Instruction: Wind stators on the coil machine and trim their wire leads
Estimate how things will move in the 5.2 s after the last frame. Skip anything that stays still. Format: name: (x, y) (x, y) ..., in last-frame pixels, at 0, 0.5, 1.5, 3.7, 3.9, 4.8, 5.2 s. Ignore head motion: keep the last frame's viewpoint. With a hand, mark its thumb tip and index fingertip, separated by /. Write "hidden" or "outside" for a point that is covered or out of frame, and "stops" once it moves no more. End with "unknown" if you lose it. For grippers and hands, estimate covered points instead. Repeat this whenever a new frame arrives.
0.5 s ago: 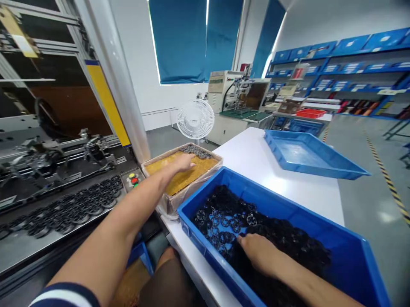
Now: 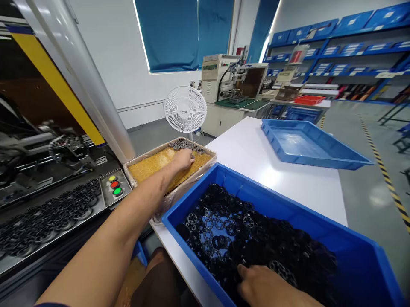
silver metal stator core: (192, 156) (103, 263) outside outside outside outside outside
black plastic stator end cap: hidden (228, 249) outside outside outside outside outside
left hand: (197, 157)/(195, 153) (107, 287)/(117, 239) outside outside/(121, 290) outside outside/(99, 298) outside
right hand: (255, 304)/(242, 298) (228, 251)/(227, 251) outside (233, 216)/(236, 210) (259, 209)/(261, 206) (217, 213)/(220, 208) (194, 223)/(201, 213)

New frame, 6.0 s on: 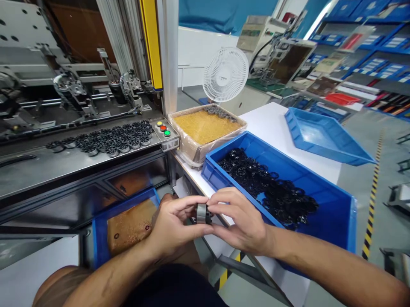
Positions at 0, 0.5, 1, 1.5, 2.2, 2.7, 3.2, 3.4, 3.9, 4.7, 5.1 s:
silver metal stator core: (201, 213) (197, 214) (199, 220) (203, 215) (73, 151) hidden hidden hidden hidden hidden hidden
silver metal stator core: hidden hidden hidden hidden hidden hidden hidden hidden (236, 123) (166, 200) (195, 223)
black plastic stator end cap: hidden hidden hidden hidden hidden hidden hidden hidden hidden (213, 184) (208, 229)
left hand: (211, 235)/(209, 200) (208, 234)/(207, 200) (211, 245)/(210, 205) (206, 231)/(214, 199) (75, 154)/(77, 148) (119, 124)/(117, 113) (229, 125)/(229, 119) unknown
right hand: (209, 221)/(210, 210) (210, 220)/(205, 207) (211, 230)/(205, 215) (210, 213)/(205, 186) (220, 190)/(213, 178) (238, 184)/(228, 182) (248, 197)/(241, 194) (249, 195)/(242, 196) (244, 194)/(241, 193) (221, 193)/(215, 191) (214, 232)/(210, 223)

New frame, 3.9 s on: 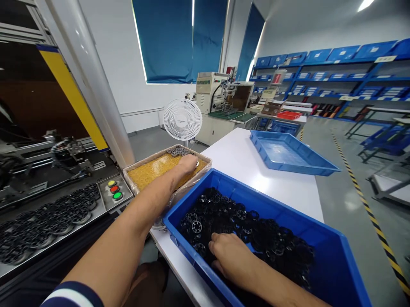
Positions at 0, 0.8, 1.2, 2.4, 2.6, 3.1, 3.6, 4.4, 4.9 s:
silver metal stator core: (197, 162) outside outside outside outside outside outside outside outside
black plastic stator end cap: hidden (143, 294) outside outside outside outside outside outside outside
left hand: (202, 164)/(200, 159) outside unknown
right hand: (216, 261)/(214, 258) outside outside outside outside (192, 218)/(194, 207) (197, 223)/(196, 221) outside outside

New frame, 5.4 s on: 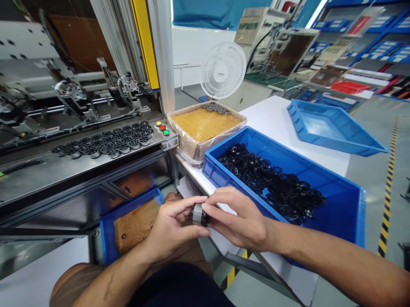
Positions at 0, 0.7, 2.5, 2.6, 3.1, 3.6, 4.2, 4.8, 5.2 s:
silver metal stator core: hidden hidden hidden hidden (209, 114) (187, 172) (201, 219) (197, 213) (197, 212)
black plastic stator end cap: hidden hidden hidden hidden hidden (242, 166) (208, 222) (204, 214) (203, 214)
left hand: (211, 235)/(209, 197) (203, 228)/(210, 199) (201, 117)/(200, 111) (207, 117)/(206, 113) (216, 113)/(213, 111) (193, 183)/(194, 164) (209, 244)/(209, 205) (208, 235)/(205, 200) (207, 232)/(205, 198)
right hand: (212, 222)/(204, 208) (209, 218)/(204, 199) (247, 185)/(241, 186) (247, 184)/(241, 187) (249, 182)/(240, 186) (242, 167)/(239, 165) (215, 216)/(208, 214) (210, 222)/(203, 206) (210, 219)/(202, 205)

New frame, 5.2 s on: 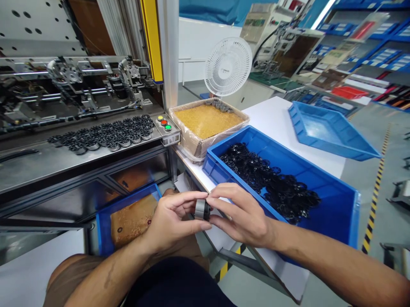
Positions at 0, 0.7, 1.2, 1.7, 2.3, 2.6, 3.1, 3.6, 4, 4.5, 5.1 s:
silver metal stator core: (200, 209) (203, 207) (187, 194) (190, 202) (203, 209) (201, 209) (201, 209) (204, 215) (158, 177) (92, 152) hidden
black plastic stator end cap: (207, 211) (207, 213) (185, 199) (183, 204) (196, 209) (194, 209) (195, 209) (198, 215) hidden hidden hidden
black plastic stator end cap: hidden hidden hidden (223, 182) (210, 211) (208, 210) (208, 211) (211, 217) (165, 178) hidden hidden
left hand: (209, 229)/(208, 195) (205, 220)/(212, 193) (194, 203)/(194, 187) (203, 221)/(200, 190) (214, 231)/(212, 195) (212, 230)/(210, 195) (215, 231)/(212, 196) (218, 239)/(216, 200) (161, 183)/(164, 169) (104, 152)/(103, 146) (102, 150)/(101, 149)
right hand: (213, 216)/(207, 203) (208, 228)/(208, 189) (229, 167)/(231, 164) (231, 176)/(226, 171) (218, 217)/(212, 204) (213, 217)/(210, 201) (215, 217)/(210, 203) (215, 223)/(209, 210) (216, 207)/(210, 193) (214, 200)/(207, 189) (190, 221)/(184, 223)

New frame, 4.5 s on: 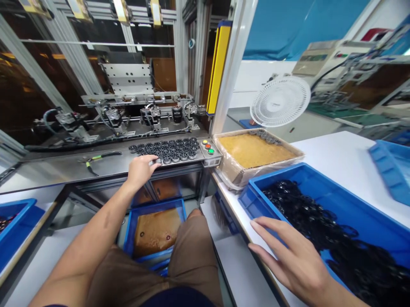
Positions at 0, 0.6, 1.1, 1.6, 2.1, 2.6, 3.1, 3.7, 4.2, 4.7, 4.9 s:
silver metal stator core: hidden hidden hidden hidden hidden hidden (266, 144) (232, 215) (241, 244) (238, 247) (234, 244)
black plastic stator end cap: hidden hidden hidden hidden hidden hidden hidden (260, 228) (251, 250) (250, 256) (252, 256)
left hand: (159, 164)/(160, 159) (159, 162)/(158, 161) (160, 161)/(155, 158) (139, 170)/(137, 169) (245, 141)/(244, 137) (255, 141)/(253, 137) (268, 148)/(266, 141) (240, 236)/(241, 207) (251, 273)/(253, 234) (249, 279)/(250, 236) (245, 264)/(246, 229)
right hand: (257, 241)/(251, 226) (259, 252)/(241, 253) unknown

